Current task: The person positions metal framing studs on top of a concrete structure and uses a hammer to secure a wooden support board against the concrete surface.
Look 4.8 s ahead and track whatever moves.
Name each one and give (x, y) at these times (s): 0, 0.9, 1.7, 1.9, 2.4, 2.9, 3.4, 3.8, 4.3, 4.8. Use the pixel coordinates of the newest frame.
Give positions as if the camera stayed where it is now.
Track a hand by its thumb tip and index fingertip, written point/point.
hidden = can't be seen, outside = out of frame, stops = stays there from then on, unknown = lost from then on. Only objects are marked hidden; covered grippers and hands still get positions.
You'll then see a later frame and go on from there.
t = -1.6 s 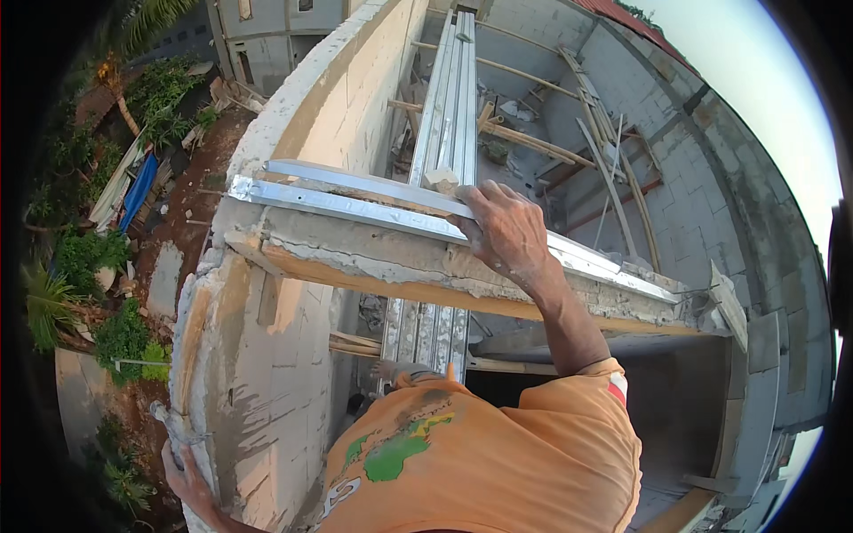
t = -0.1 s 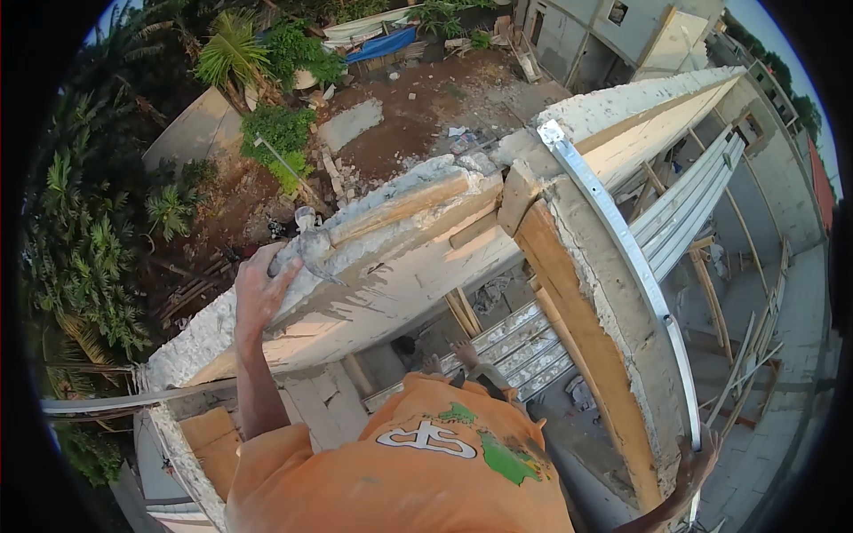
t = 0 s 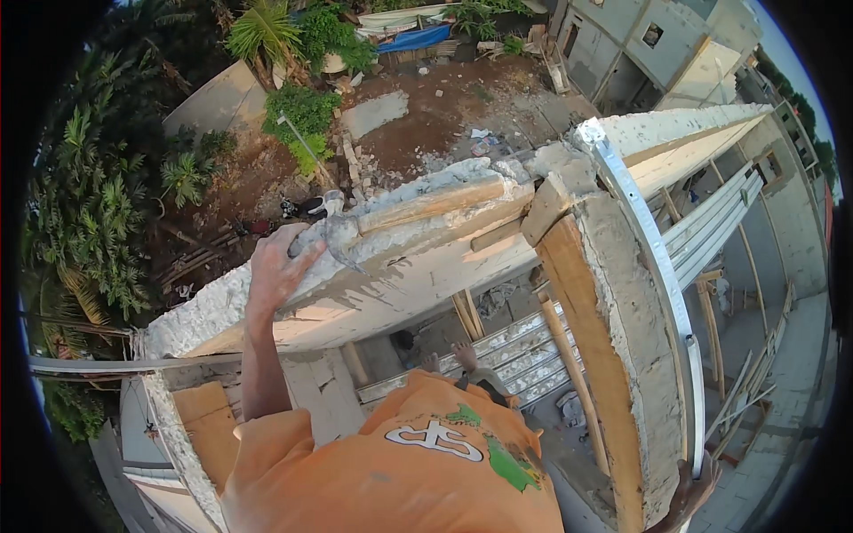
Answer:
long metal stud: (670, 293) (308, 200) (106, 263) (56, 286) (51, 321) (75, 299) (102, 383) (142, 379) (189, 319) (189, 293)
short metal stud: (697, 433) (514, 207) (291, 218) (258, 216) (247, 211) (291, 183) (241, 226) (217, 283) (244, 339) (259, 318)
left hand: (320, 245)/(306, 230) (206, 351)/(204, 243) unknown
right hand: (681, 464)/(701, 454) (606, 247)/(615, 185) (421, 254)/(383, 202) (391, 254)/(352, 193) (340, 258)/(336, 206) (378, 237)/(408, 207) (337, 344)/(347, 301) (274, 370)/(277, 345) (278, 384)/(288, 371) (298, 364)/(311, 351)

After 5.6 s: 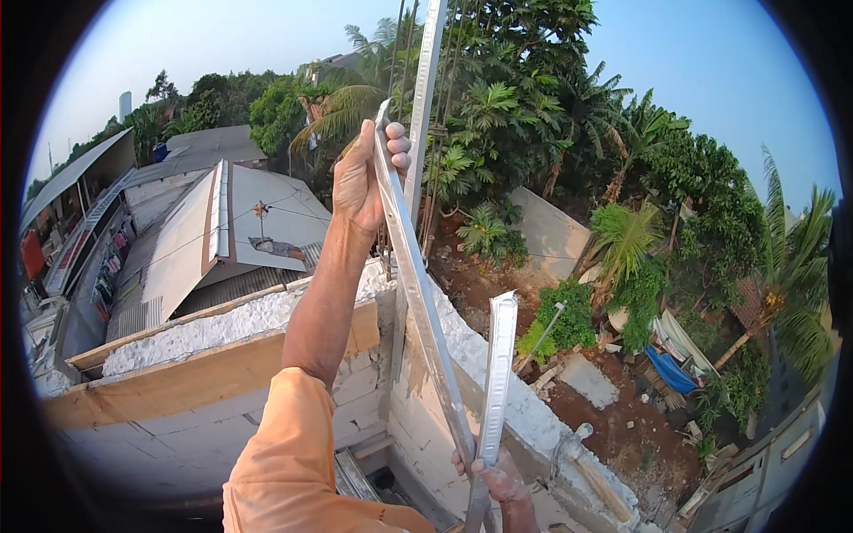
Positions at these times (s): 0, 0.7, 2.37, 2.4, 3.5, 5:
long metal stud: (426, 326) (415, 377) (408, 394) (408, 392) (393, 443) (433, 408)
short metal stud: (493, 413) (476, 424) (461, 452) (461, 451) (428, 433) (482, 454)
left hand: (359, 124)/(384, 123) (320, 158)/(343, 138) (316, 209)/(371, 202) (311, 208)/(371, 202) (256, 212)/(263, 209) (366, 253)/(382, 250)
right hand: (474, 463)/(459, 443) (444, 467)/(455, 473) (436, 483)/(441, 478) (438, 482)/(441, 476) (419, 465)/(431, 459) (452, 474)/(467, 473)

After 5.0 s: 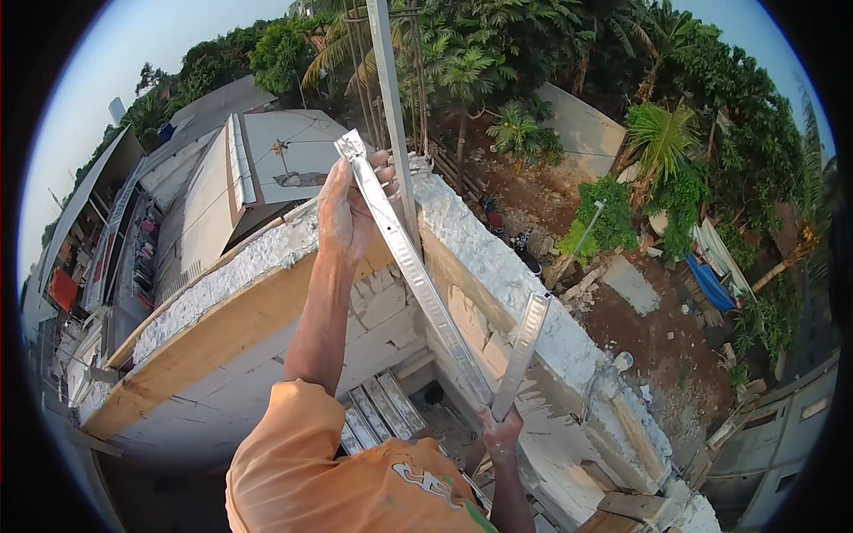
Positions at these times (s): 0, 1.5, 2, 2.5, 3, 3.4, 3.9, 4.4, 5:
long metal stud: (446, 333) (486, 367) (599, 425) outside hidden outside outside outside outside
short metal stud: (510, 380) (495, 375) (585, 461) hidden hidden outside outside outside outside
left hand: (342, 164)/(362, 156) (484, 288)/(521, 275) (625, 436)/(672, 427) (652, 503)/(678, 480) (643, 517)/(657, 520) (643, 516)/(653, 516) (654, 509)/(683, 506) outside outside
right hand: (477, 404)/(495, 401) (473, 423)/(502, 393) (511, 482)/(560, 460) outside outside outside outside unknown

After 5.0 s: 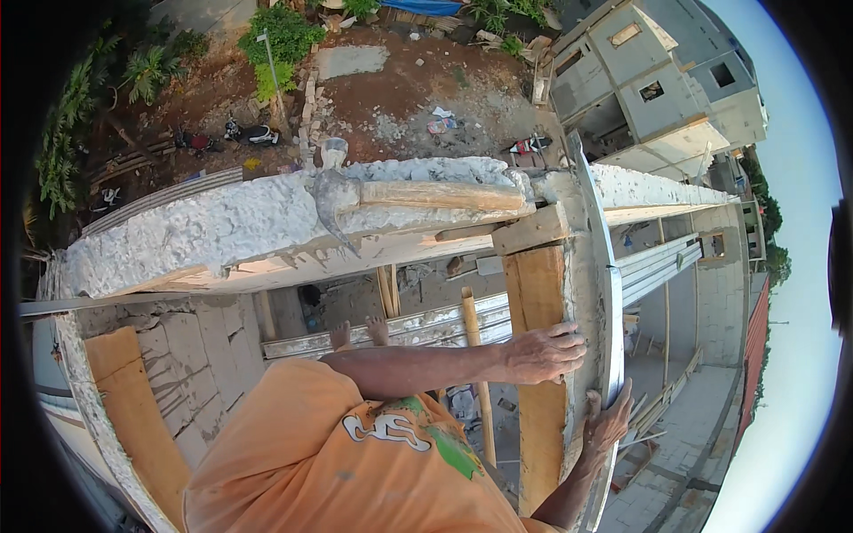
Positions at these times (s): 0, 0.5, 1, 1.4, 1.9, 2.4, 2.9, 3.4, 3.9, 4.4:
long metal stud: (614, 300) (606, 283) (606, 311) (600, 338) (599, 334) (594, 336) (600, 351) (602, 416) (601, 428) (600, 429)
short metal stud: (610, 360) (602, 352) (596, 357) (587, 366) (586, 360) (584, 362) (583, 364) (584, 397) stops
left hand: (555, 376)/(579, 359) (559, 372)/(581, 362) (557, 378)/(578, 359) (499, 361)/(515, 341) (428, 314)/(431, 297) (395, 302)/(395, 285) (380, 296)/(381, 281) (425, 297)/(426, 280) (460, 305)/(462, 290) (496, 279)/(486, 294)
right hand: (590, 392)/(634, 379) (579, 391)/(621, 378) (581, 392)/(620, 380) (576, 395)/(617, 385) (584, 397)/(618, 391) (581, 394)/(616, 387) (576, 392)/(615, 386) (575, 386)/(610, 387) (573, 378)/(606, 378) (571, 377)/(604, 377)

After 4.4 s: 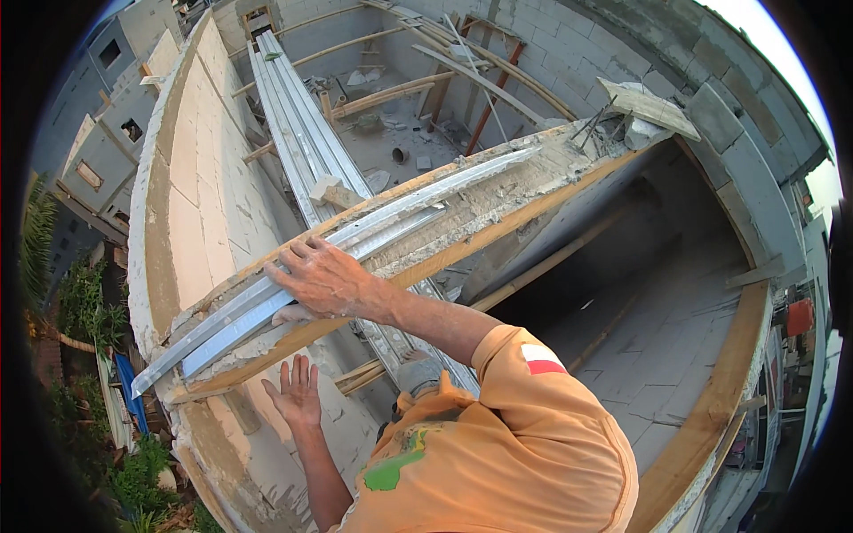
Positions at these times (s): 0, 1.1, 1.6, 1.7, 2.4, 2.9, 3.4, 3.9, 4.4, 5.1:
long metal stud: (333, 241) (275, 290) (267, 312) (261, 312) (259, 313) (231, 301) (213, 309) (221, 313) stops
short metal stud: (313, 276) (291, 309) (280, 340) (277, 337) (284, 336) (266, 299) (245, 308) (253, 306) (261, 304) (261, 304)
claw hammer with wooden handle: (200, 482) (200, 482) (200, 482) (200, 482) (200, 482) (200, 482) (200, 482) (200, 482) (226, 491) (246, 503)
left hand: (260, 378)/(286, 363) (269, 370)/(287, 347) (286, 336)/(298, 314) (290, 332)/(302, 313) (302, 352)/(315, 336) (306, 468)/(311, 442) (309, 520)/(298, 495) outside/(313, 523) outside outside
right hand: (281, 321)/(274, 264) (302, 319)/(273, 276) (296, 330)/(283, 285) (291, 326)/(280, 281) (297, 323)/(285, 275) (305, 304)/(282, 252) (261, 316)/(235, 272) (223, 454)/(177, 444) (254, 518)/(219, 517) (260, 528)/(223, 522)

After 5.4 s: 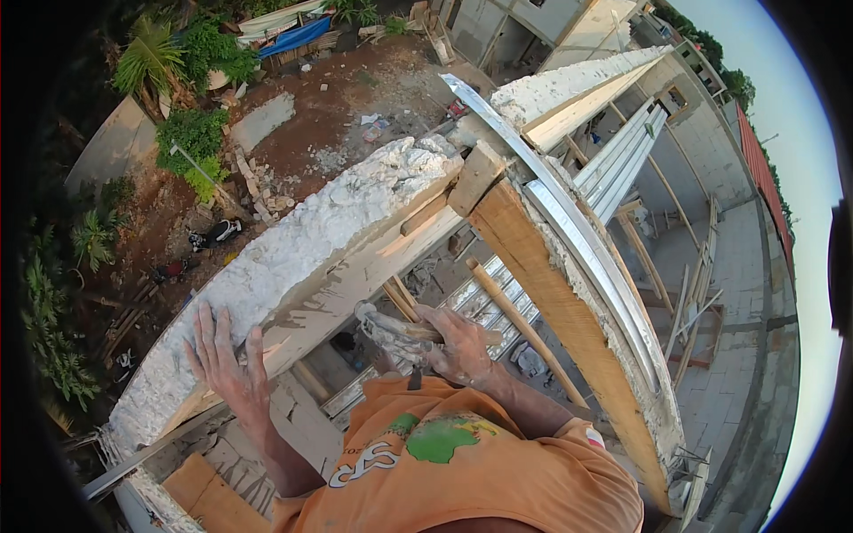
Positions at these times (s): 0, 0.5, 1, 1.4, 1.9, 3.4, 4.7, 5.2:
claw hammer with wooden handle: (420, 333) (482, 355) (479, 336) (465, 338) (469, 319) (427, 252) (442, 248) (448, 251)
right hand: (416, 348)/(420, 310) (465, 362)/(483, 352) (456, 353)/(461, 344) (439, 334)/(440, 332) (450, 334)/(452, 331) (420, 267)/(420, 261) (430, 266)/(432, 258) (445, 276)/(454, 277)

